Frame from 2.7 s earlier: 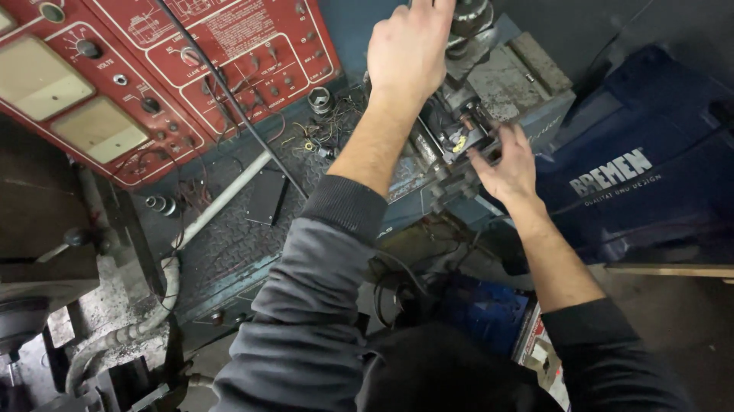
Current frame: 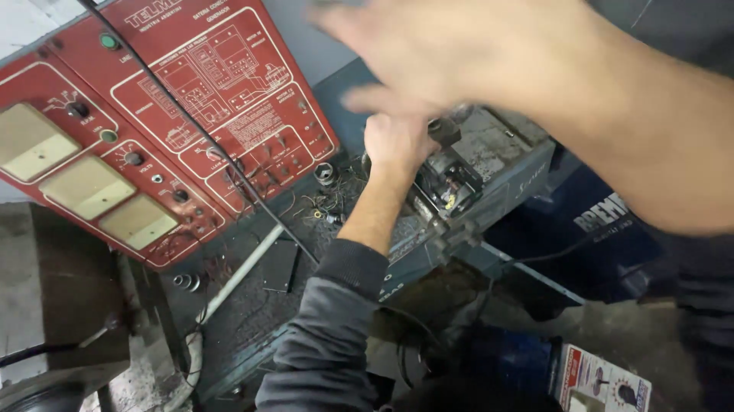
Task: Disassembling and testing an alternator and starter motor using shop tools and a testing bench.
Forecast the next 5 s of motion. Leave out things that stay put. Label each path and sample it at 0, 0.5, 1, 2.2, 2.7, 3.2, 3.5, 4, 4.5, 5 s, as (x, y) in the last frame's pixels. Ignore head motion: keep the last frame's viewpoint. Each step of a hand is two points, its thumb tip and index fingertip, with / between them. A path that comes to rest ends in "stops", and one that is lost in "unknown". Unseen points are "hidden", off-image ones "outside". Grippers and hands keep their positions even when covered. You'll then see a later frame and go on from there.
steel clamp screw with T-handle: hidden hidden (439, 51) hidden hidden hidden (439, 30) (442, 34) (445, 38) (434, 72)
left hand: (425, 145)/(416, 98) (416, 122)/(417, 88) (414, 123)/(416, 82) (447, 145)/(418, 93) (447, 144)/(419, 90) (434, 144)/(417, 96) (441, 145)/(417, 92) (444, 146)/(418, 89) (421, 141)/(418, 106) (414, 129)/(427, 130)

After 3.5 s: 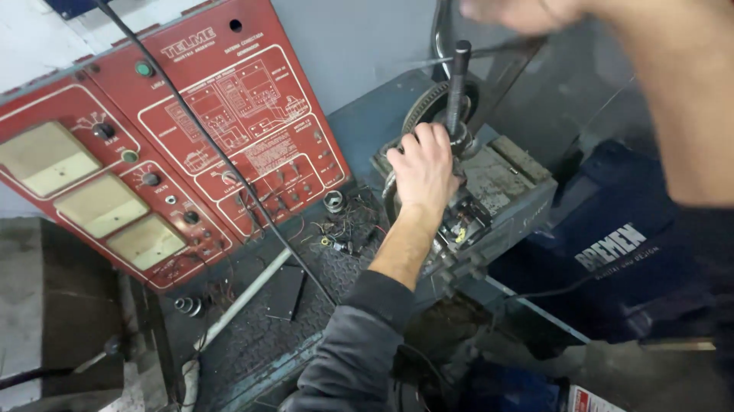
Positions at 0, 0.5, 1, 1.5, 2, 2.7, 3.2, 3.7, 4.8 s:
steel clamp screw with T-handle: (459, 74) (462, 79) (466, 83) (456, 114) (454, 85) (469, 102) (462, 81) (464, 104) (452, 101)
left hand: (452, 179)/(431, 129) (455, 180)/(432, 126) (433, 175)/(428, 139) (424, 161)/(435, 162) (419, 166)/(428, 168) (429, 169)/(435, 174) (425, 158)/(433, 165) (419, 159)/(425, 165) (424, 160)/(432, 166)

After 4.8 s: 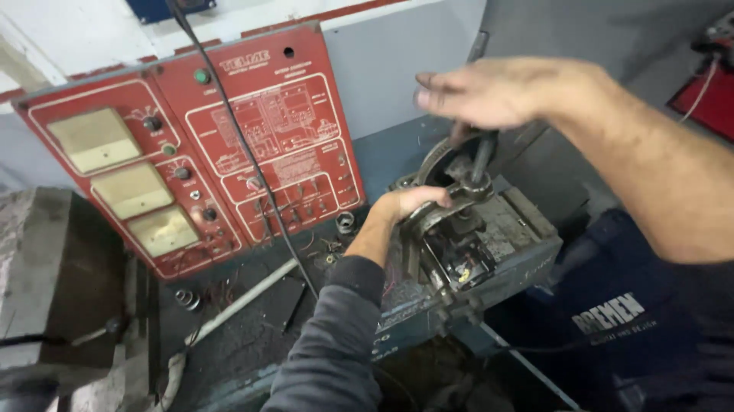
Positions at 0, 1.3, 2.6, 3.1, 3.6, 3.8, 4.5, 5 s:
steel clamp screw with T-handle: (484, 151) hidden (477, 138) (483, 138) (476, 162) (479, 144) (480, 138) (486, 139)

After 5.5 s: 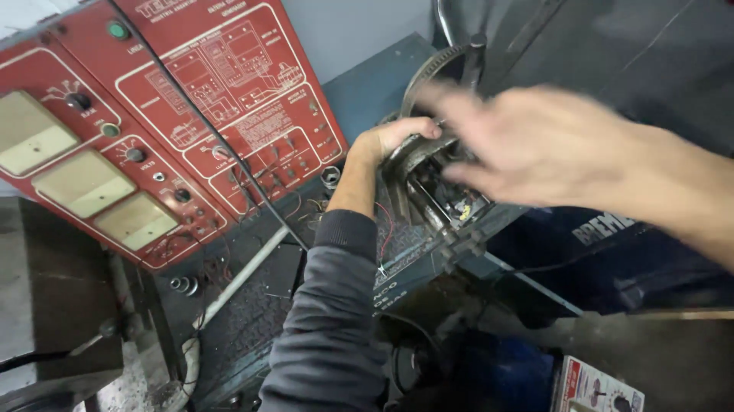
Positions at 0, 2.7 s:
left hand: (431, 130)/(437, 140) (440, 121)/(437, 118)

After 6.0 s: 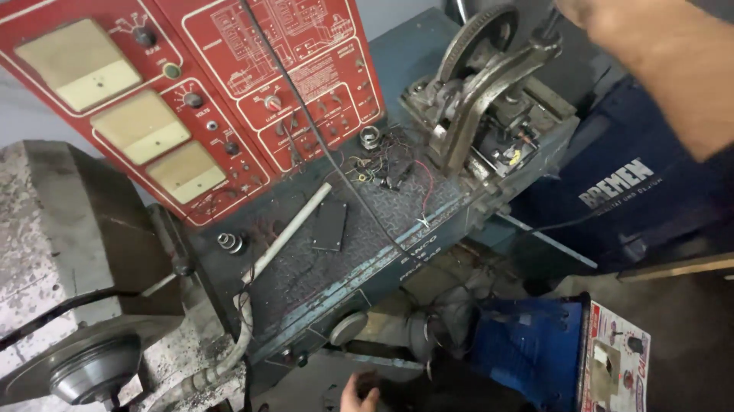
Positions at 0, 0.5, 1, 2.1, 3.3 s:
steel clamp screw with T-handle: hidden hidden (560, 8) (556, 32) (556, 32)
left hand: (375, 386)/(373, 370) (374, 395)/(372, 383) (387, 378)/(383, 369) (390, 382)/(384, 370) (371, 406)/(365, 395)

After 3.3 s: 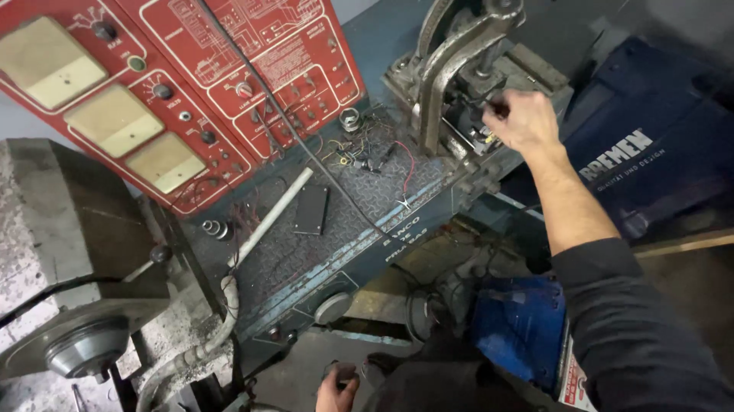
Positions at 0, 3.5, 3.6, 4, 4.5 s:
red jumper cable clamp: hidden hidden hidden outside (683, 221)
left hand: (354, 376)/(350, 367) (380, 331)/(373, 327) (378, 333)/(371, 327) (363, 355)/(362, 348) (367, 399)/(367, 388)

